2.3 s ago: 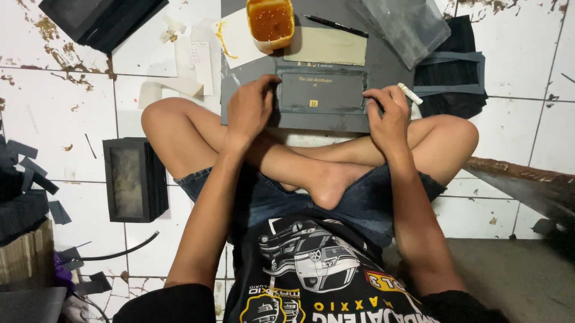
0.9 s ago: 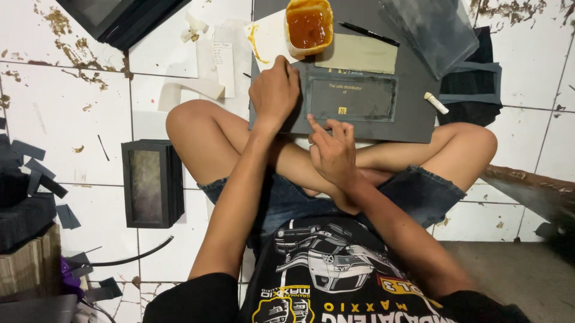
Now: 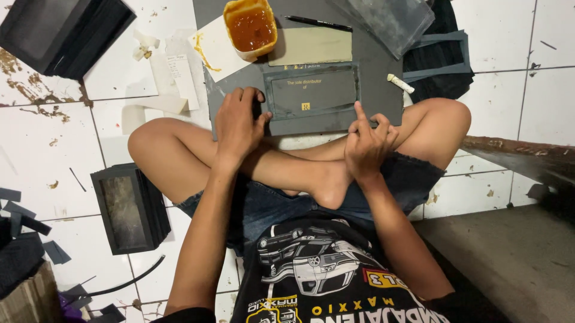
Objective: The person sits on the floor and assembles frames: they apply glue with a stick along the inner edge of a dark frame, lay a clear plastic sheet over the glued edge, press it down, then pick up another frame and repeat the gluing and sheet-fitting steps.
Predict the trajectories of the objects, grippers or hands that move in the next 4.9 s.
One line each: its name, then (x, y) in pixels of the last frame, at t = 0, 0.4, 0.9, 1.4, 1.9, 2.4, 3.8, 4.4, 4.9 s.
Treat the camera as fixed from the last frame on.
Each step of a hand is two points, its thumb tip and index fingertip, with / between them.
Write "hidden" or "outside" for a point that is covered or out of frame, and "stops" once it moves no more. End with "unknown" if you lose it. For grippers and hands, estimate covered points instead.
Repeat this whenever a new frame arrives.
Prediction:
dark rectangular frame with clear plastic window: (313, 91) (313, 91) (313, 91) (313, 91) (313, 91) (313, 91) (307, 94) (315, 104) (311, 105)
left hand: (270, 116)/(260, 100) (271, 113)/(274, 95) (265, 101)/(268, 89) (264, 99)/(268, 89) (268, 104)/(268, 88) (275, 112)/(266, 85) (269, 108)/(256, 83) (270, 122)/(274, 120) (282, 121)/(294, 109)
right hand: (358, 130)/(352, 136) (356, 131)/(352, 132) (293, 116)/(289, 110) (348, 97)/(340, 83) (359, 101)/(361, 82) (354, 119)/(351, 113) (372, 122)/(370, 117) (384, 123)/(382, 116) (355, 125)/(356, 106)

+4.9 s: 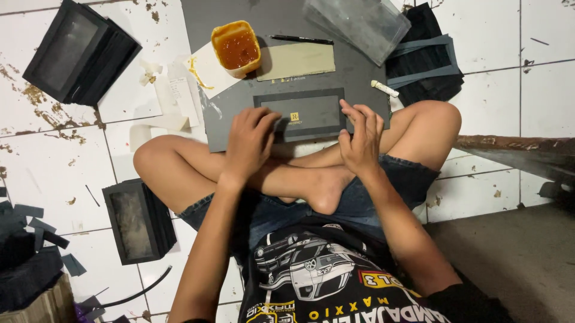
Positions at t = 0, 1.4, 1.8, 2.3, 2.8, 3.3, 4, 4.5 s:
left hand: (272, 129)/(281, 116) (271, 133)/(261, 118) (253, 120)/(255, 114) (255, 100)/(243, 108) (256, 99)/(242, 108) (257, 100)/(243, 109) (324, 108)/(338, 95) (327, 113)/(338, 93)
right hand: (343, 129)/(342, 111) (314, 162)/(305, 142) (334, 152)/(328, 141) (271, 135)/(260, 124) (277, 128)/(267, 114) (343, 109)/(341, 108) (353, 119)/(347, 116) (353, 149)/(347, 144)

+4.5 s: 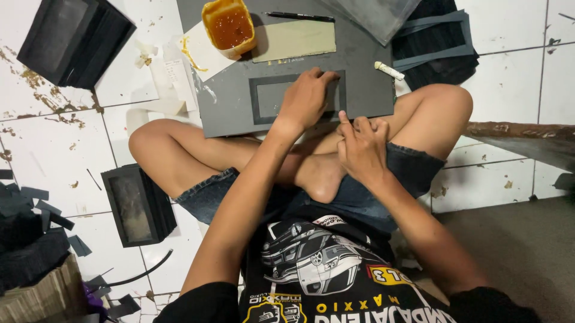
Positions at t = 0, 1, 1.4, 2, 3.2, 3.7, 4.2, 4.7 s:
dark rectangular frame with clear plastic window: (296, 97) (299, 96) (297, 96) (325, 112) (118, 225) (128, 217) (119, 218) (130, 223)
left hand: (322, 99)/(334, 77) (274, 122)/(270, 103) (249, 96)/(239, 85) (291, 110)/(294, 100) (111, 271)/(103, 267) (119, 259)/(110, 257) (117, 254)/(95, 264) (94, 245)/(103, 241)
right hand: (347, 138)/(341, 132) (360, 128)/(360, 113) (353, 104)/(361, 89) (374, 99)/(373, 80) (109, 190)/(103, 189) (120, 179)/(112, 179) (106, 182)/(96, 178) (133, 195)/(125, 195)

